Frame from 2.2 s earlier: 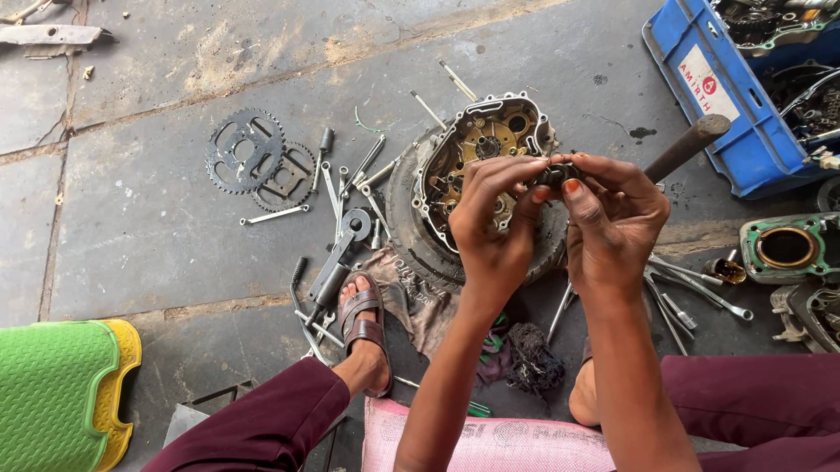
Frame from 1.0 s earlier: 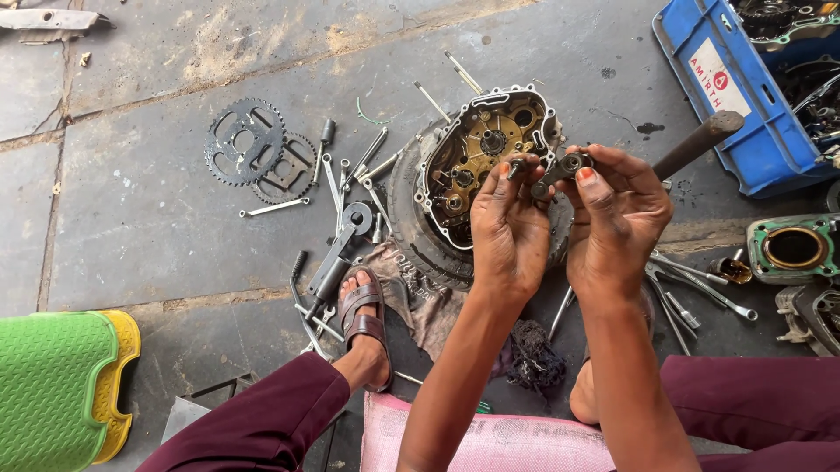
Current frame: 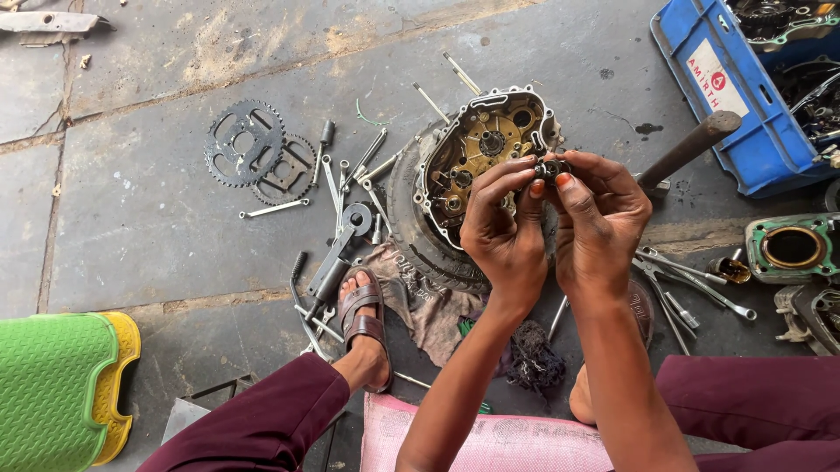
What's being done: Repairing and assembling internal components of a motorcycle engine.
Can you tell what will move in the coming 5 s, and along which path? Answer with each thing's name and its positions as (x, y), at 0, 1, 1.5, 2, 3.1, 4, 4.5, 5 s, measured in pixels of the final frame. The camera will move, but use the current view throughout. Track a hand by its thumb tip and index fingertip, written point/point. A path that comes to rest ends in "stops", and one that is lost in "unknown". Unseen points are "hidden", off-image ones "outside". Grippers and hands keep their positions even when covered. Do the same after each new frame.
small dark metal lever with pivot bolt: (549, 169) (551, 167) (545, 165) (538, 166) (541, 161) (538, 166) (518, 165) (537, 173)
left hand: (538, 183)/(529, 171) (537, 182)/(529, 168) (535, 181)/(528, 164) (532, 179)/(525, 163) (534, 179)/(530, 159) (532, 184)/(520, 145) (516, 183)/(506, 143) (539, 190)/(525, 144)
right hand: (564, 177)/(573, 157) (562, 178)/(577, 156) (551, 178)/(566, 159) (544, 176)/(554, 158) (541, 178)/(554, 142) (545, 178)/(551, 151) (534, 187)/(534, 154) (544, 180)/(542, 155)

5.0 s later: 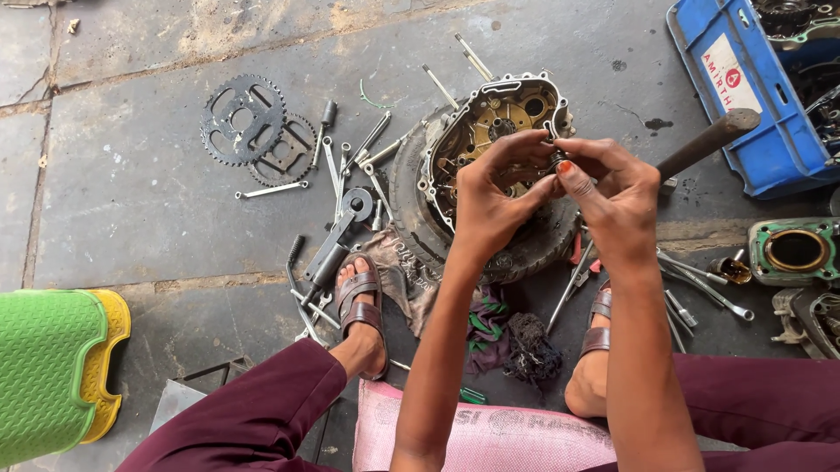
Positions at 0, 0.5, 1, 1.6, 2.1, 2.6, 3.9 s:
small dark metal lever with pivot bolt: (554, 160) (563, 159) (567, 165) (557, 143) (540, 167) (533, 164) (540, 160)
left hand: (554, 178)/(543, 130) (567, 185)/(554, 137) (561, 176)/(559, 153) (549, 151)/(543, 130) (537, 179)/(533, 162) (520, 167)/(520, 161) (525, 163)/(525, 157)
right hand: (562, 167)/(561, 142) (584, 150)/(582, 138) (587, 157)/(585, 148) (571, 139)/(572, 124) (550, 168)/(545, 153) (540, 174)/(536, 154) (545, 168)/(553, 139)

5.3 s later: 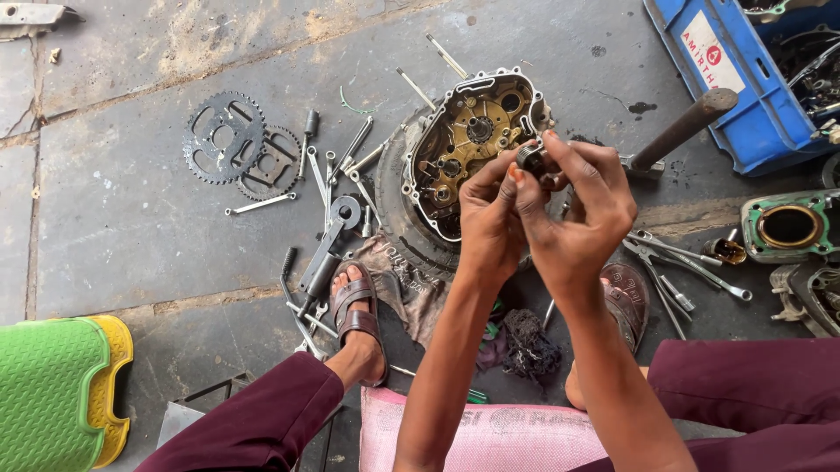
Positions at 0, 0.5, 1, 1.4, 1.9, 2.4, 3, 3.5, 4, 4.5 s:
small coiled metal spring: (532, 157) (533, 162) (527, 164) (526, 161) (525, 161) (521, 164) (542, 153) (535, 150) (566, 162) (569, 176)
right hand: (520, 171)/(549, 133) (522, 177)/(553, 143) (518, 179)/(551, 150) (519, 176)/(549, 145) (517, 177)/(544, 151) (512, 180)/(541, 152) (541, 168)/(552, 132) (535, 164)/(540, 137) (579, 157)/(565, 143) (527, 167)/(527, 151)

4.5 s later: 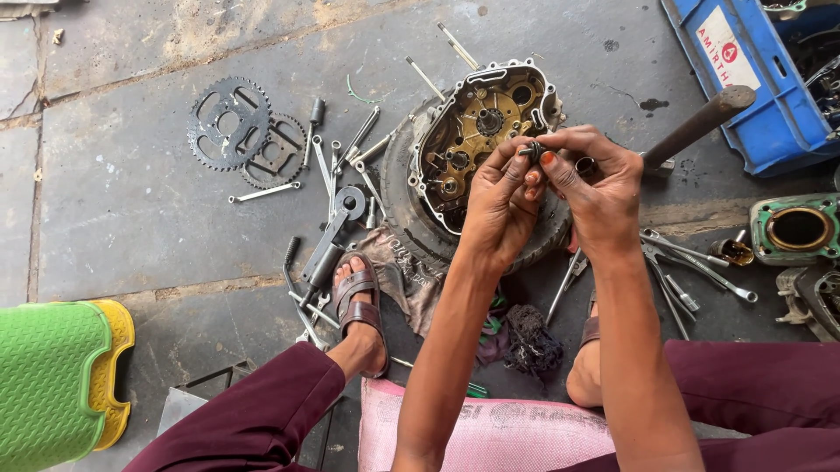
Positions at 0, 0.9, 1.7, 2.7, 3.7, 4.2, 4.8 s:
small dark metal lever with pivot bolt: (533, 152) (545, 152) (543, 139) (536, 161) (533, 160) (519, 156) (516, 155)
small coiled metal spring: (585, 167) (596, 157) (598, 169) (605, 170) (581, 149) (546, 151) (528, 156)
left hand: (520, 155)/(528, 143) (530, 157)/(539, 139) (533, 151)/(527, 137) (518, 151)/(537, 139) (525, 160)/(529, 142) (501, 155)/(516, 143) (501, 154)/(511, 140)
right hand: (542, 157)/(542, 140) (565, 146)/(561, 138) (553, 142)/(565, 136) (548, 150)/(557, 140) (559, 145)/(564, 134) (554, 158)/(541, 134) (537, 171)/(533, 146)

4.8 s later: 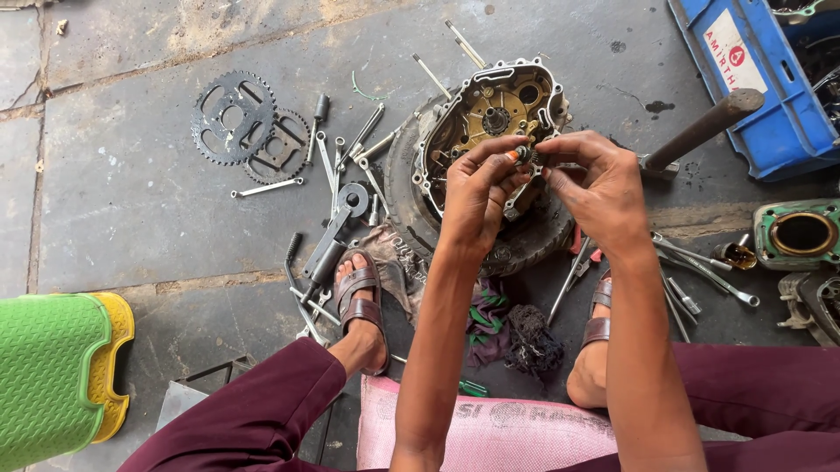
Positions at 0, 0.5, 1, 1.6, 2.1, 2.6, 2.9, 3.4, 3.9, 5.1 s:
small dark metal lever with pivot bolt: (524, 155) (529, 160) (530, 159) (534, 160) (535, 158) (535, 157) (538, 156) stops
left hand: (509, 154)/(519, 140) (515, 160)/(520, 146) (520, 161)/(525, 147) stops

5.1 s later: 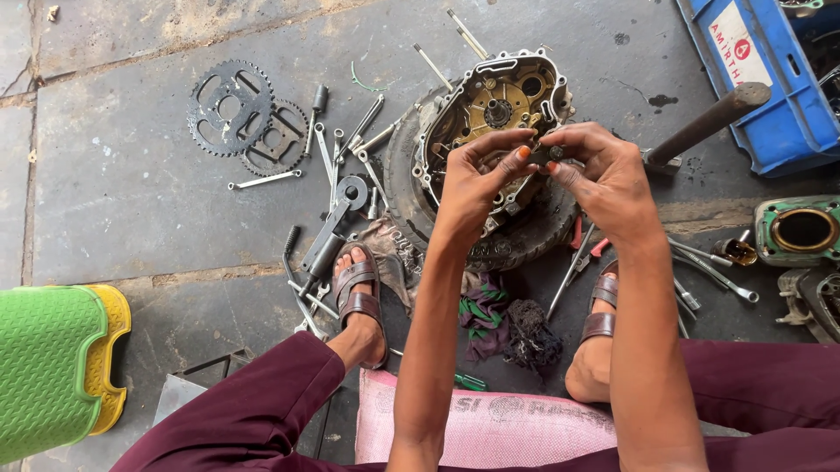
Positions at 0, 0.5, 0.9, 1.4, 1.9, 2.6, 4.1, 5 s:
small dark metal lever with pivot bolt: (543, 155) (545, 152) (541, 154) (541, 150) (539, 150) (526, 161) (551, 168) (541, 142)
left hand: (525, 154)/(530, 135) (528, 162)/(529, 148) (534, 175)/(536, 133) (534, 166)/(536, 133) (523, 155)/(523, 144) (512, 163)/(530, 133) (556, 190)/(544, 164) (529, 158)/(519, 150)
right hand: (547, 172)/(544, 142) (544, 168)/(544, 137) (547, 158)/(549, 132) (549, 151)/(551, 130) (554, 144)/(561, 126) (567, 139)/(583, 120) (565, 167)/(564, 153) (542, 153)/(556, 138)

